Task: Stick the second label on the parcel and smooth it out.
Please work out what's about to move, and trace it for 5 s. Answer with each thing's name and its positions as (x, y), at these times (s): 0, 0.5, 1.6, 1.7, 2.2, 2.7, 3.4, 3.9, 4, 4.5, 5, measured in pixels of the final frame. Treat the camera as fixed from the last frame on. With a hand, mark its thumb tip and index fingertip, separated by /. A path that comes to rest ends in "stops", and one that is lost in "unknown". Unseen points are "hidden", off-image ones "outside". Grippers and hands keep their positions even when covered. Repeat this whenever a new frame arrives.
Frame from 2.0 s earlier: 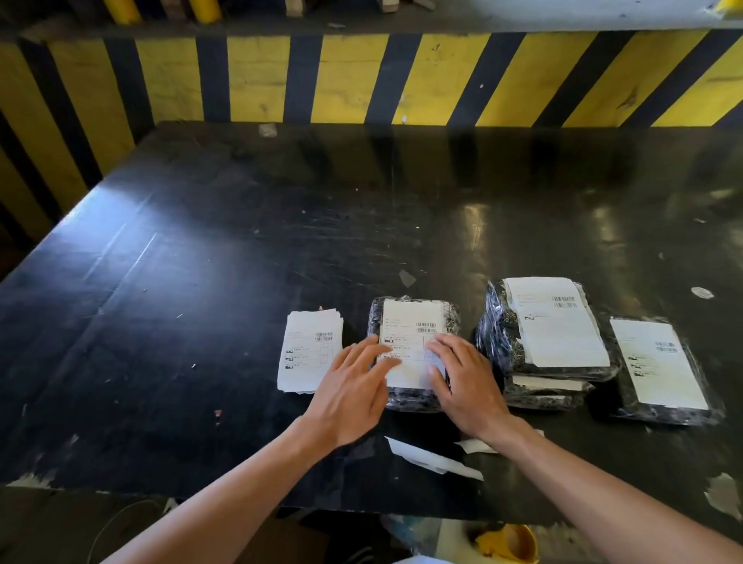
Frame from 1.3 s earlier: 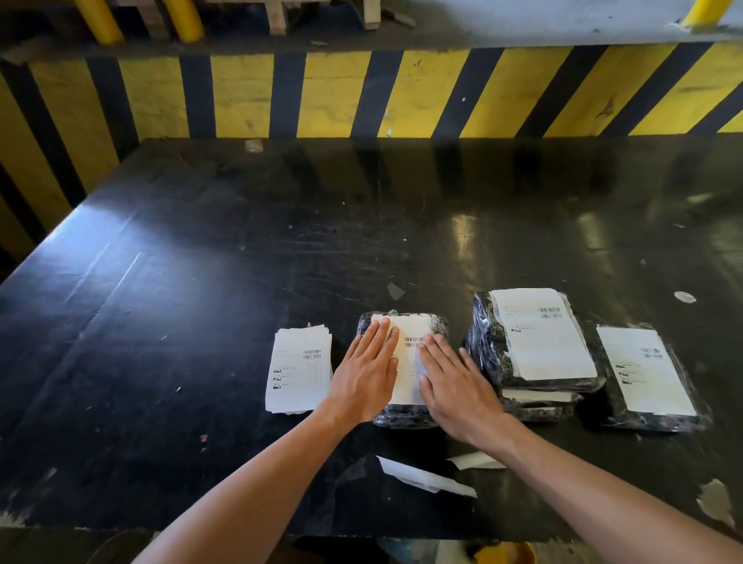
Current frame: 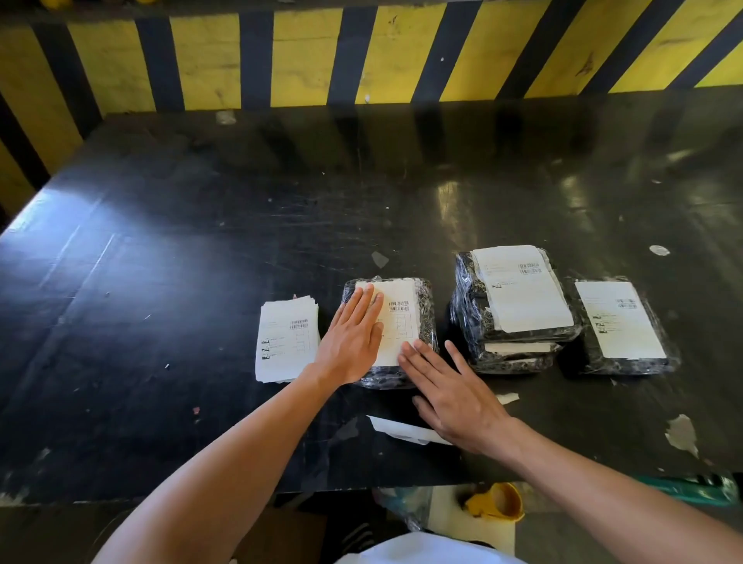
left hand: (379, 321)/(376, 290) (382, 315)/(384, 284) (364, 350)/(370, 326) (353, 352)/(357, 329) (347, 387)/(356, 353) (349, 406)/(360, 368) (370, 323)/(361, 290) (365, 318)/(359, 288) (364, 318)/(357, 288) (362, 305)/(358, 278) (361, 301)/(359, 283)
right hand: (414, 395)/(405, 352) (410, 365)/(405, 323) (410, 367)/(407, 324) (410, 368)/(406, 324) (409, 368)/(406, 325) (408, 368)/(406, 324) (413, 318)/(418, 290) (412, 322)/(415, 289) (410, 322)/(415, 288) (406, 304)/(413, 272) (406, 296)/(415, 275)

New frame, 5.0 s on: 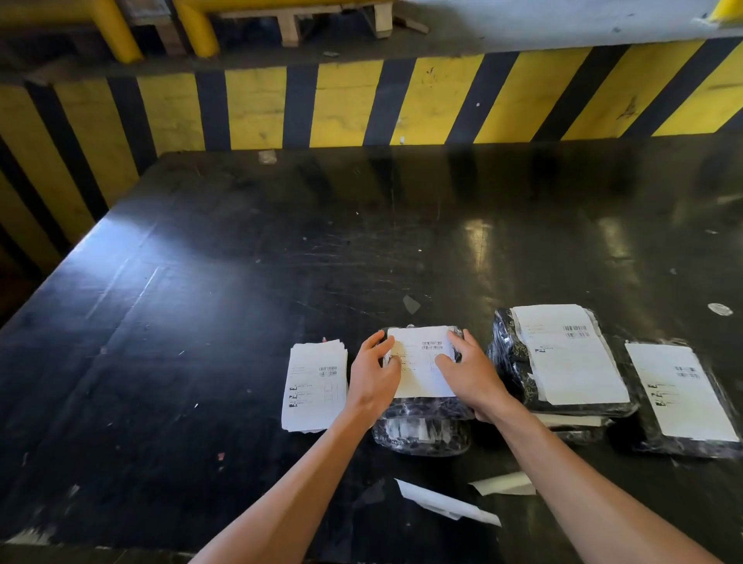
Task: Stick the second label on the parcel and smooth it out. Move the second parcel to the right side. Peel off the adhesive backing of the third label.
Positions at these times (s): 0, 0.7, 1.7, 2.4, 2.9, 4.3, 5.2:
black plastic-wrapped parcel: (423, 369) (426, 329) (638, 334) (636, 387) (639, 386) (682, 379) (682, 379)
white shipping label: (315, 385) (315, 385) (315, 385) (315, 385) (315, 385) (306, 383) (427, 330)
left hand: (393, 354)/(391, 333) (395, 318)/(394, 295) (639, 329)/(640, 289) (671, 383)/(656, 347) (700, 371)/(695, 343) (285, 382)/(286, 386) (419, 333)/(416, 318)
right hand: (440, 353)/(450, 328) (445, 318)/(455, 286) outside/(741, 292) (734, 380)/(722, 342) (739, 364)/(727, 329) (401, 405)/(401, 365) (452, 321)/(455, 319)

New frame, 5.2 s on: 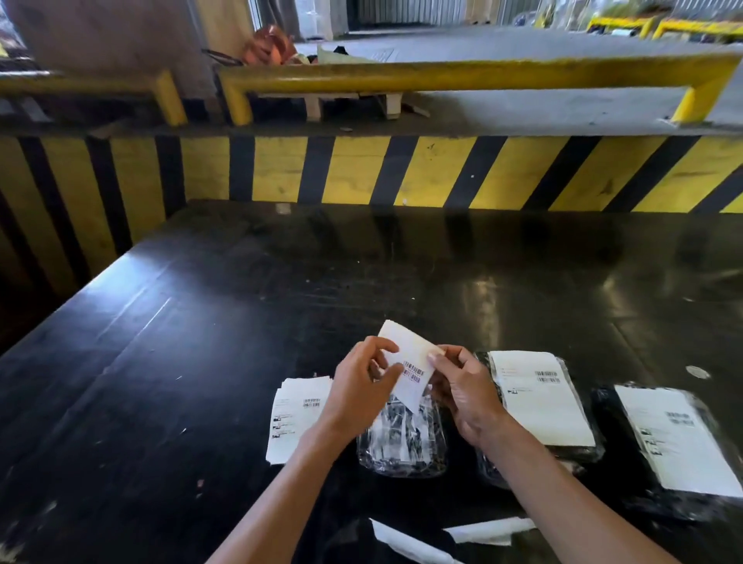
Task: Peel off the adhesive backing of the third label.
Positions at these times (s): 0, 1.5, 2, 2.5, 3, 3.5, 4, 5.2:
white shipping label: (406, 363) (429, 358) (416, 346) (412, 369) (365, 366) (339, 349) (335, 375) (397, 383)
white label backing paper: hidden hidden (431, 395) (439, 403) (424, 368) (457, 336) (405, 473) (421, 518)
left hand: (398, 363)/(396, 349) (428, 351)/(429, 346) (418, 348)/(427, 355) (395, 368)/(404, 373) (328, 380)/(334, 381) (292, 366)/(301, 367) (319, 351)/(329, 356) (388, 370)/(396, 371)
right hand: (428, 355)/(432, 353) (436, 344)/(427, 347) (439, 350)/(426, 354) (436, 367)/(434, 373) (466, 366)/(462, 371) (511, 337)/(513, 339) (420, 476)/(421, 470) (413, 401)/(415, 378)

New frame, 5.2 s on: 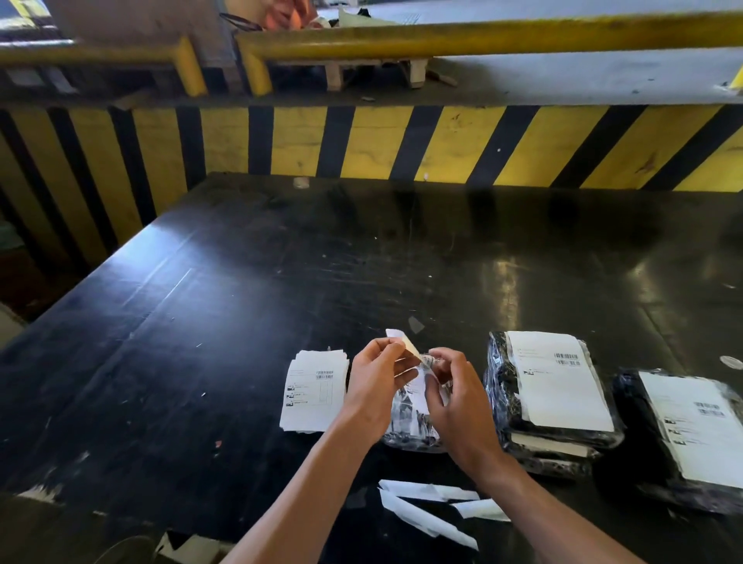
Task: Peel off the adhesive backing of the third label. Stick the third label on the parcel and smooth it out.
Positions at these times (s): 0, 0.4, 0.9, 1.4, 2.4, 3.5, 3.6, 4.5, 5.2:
white shipping label: (409, 358) (421, 346) (419, 363) (415, 391) (408, 394) stops
left hand: (399, 345)/(408, 346) (383, 354)/(380, 336) (388, 359)/(377, 346) (388, 378)/(397, 375) (394, 381)/(392, 367) (402, 389)/(399, 358) (402, 391)/(398, 361) (399, 376)/(397, 347) (376, 463)/(395, 429)
right hand: (423, 376)/(427, 354) (437, 359)/(444, 335) (441, 359)/(456, 332) (441, 393)/(443, 358) (431, 394)/(436, 370) (420, 385)/(427, 354) (420, 382)/(427, 353) (420, 415)/(423, 380) (420, 414)/(424, 380)

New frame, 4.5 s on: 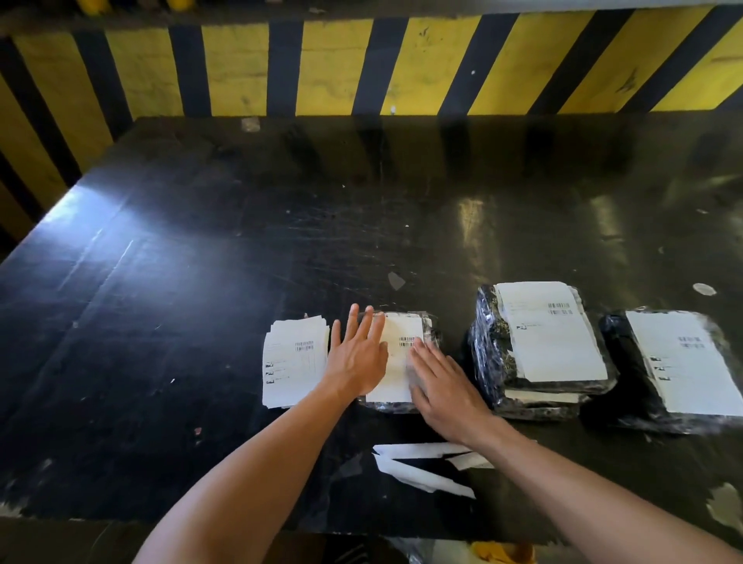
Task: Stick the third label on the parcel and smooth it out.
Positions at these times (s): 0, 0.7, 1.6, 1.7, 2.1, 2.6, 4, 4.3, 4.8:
left hand: (384, 341)/(379, 310) (369, 433)/(385, 396) (384, 358)/(381, 328) (385, 359)/(382, 328) (384, 359)/(382, 326) (386, 357)/(384, 324) (374, 416)/(377, 377) (368, 436)/(377, 395) (380, 366)/(374, 328)
right hand: (411, 380)/(410, 343) (410, 378)/(411, 341) (401, 364)/(403, 331) (403, 373)/(402, 340) (407, 392)/(405, 358) (428, 425)/(420, 388) (417, 407)/(417, 364) (418, 408)/(417, 365) (418, 358)/(424, 328)

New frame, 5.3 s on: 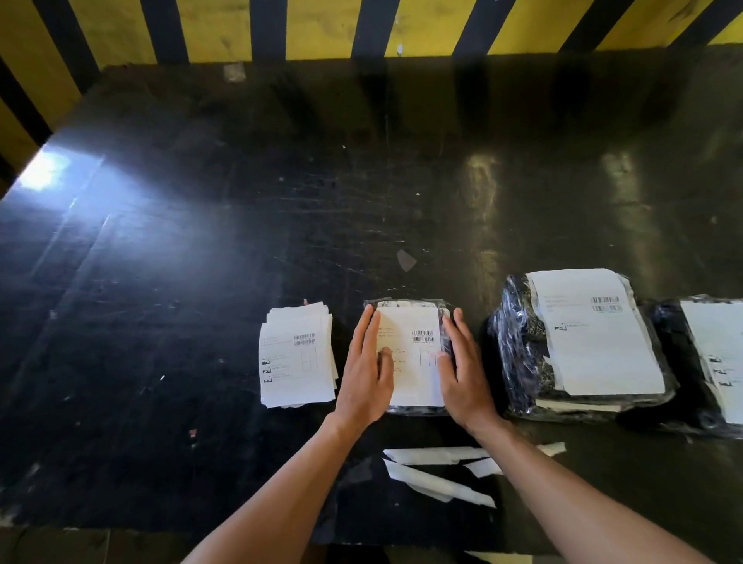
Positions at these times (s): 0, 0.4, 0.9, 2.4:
black plastic-wrapped parcel: (409, 356) (407, 356) (408, 359) outside
white shipping label: (409, 355) (407, 354) (408, 356) outside
left hand: (387, 346)/(375, 308) (392, 357)/(374, 309) (397, 361)/(375, 310) outside
right hand: (442, 350)/(446, 316) (446, 357)/(446, 317) (441, 358)/(445, 319) outside

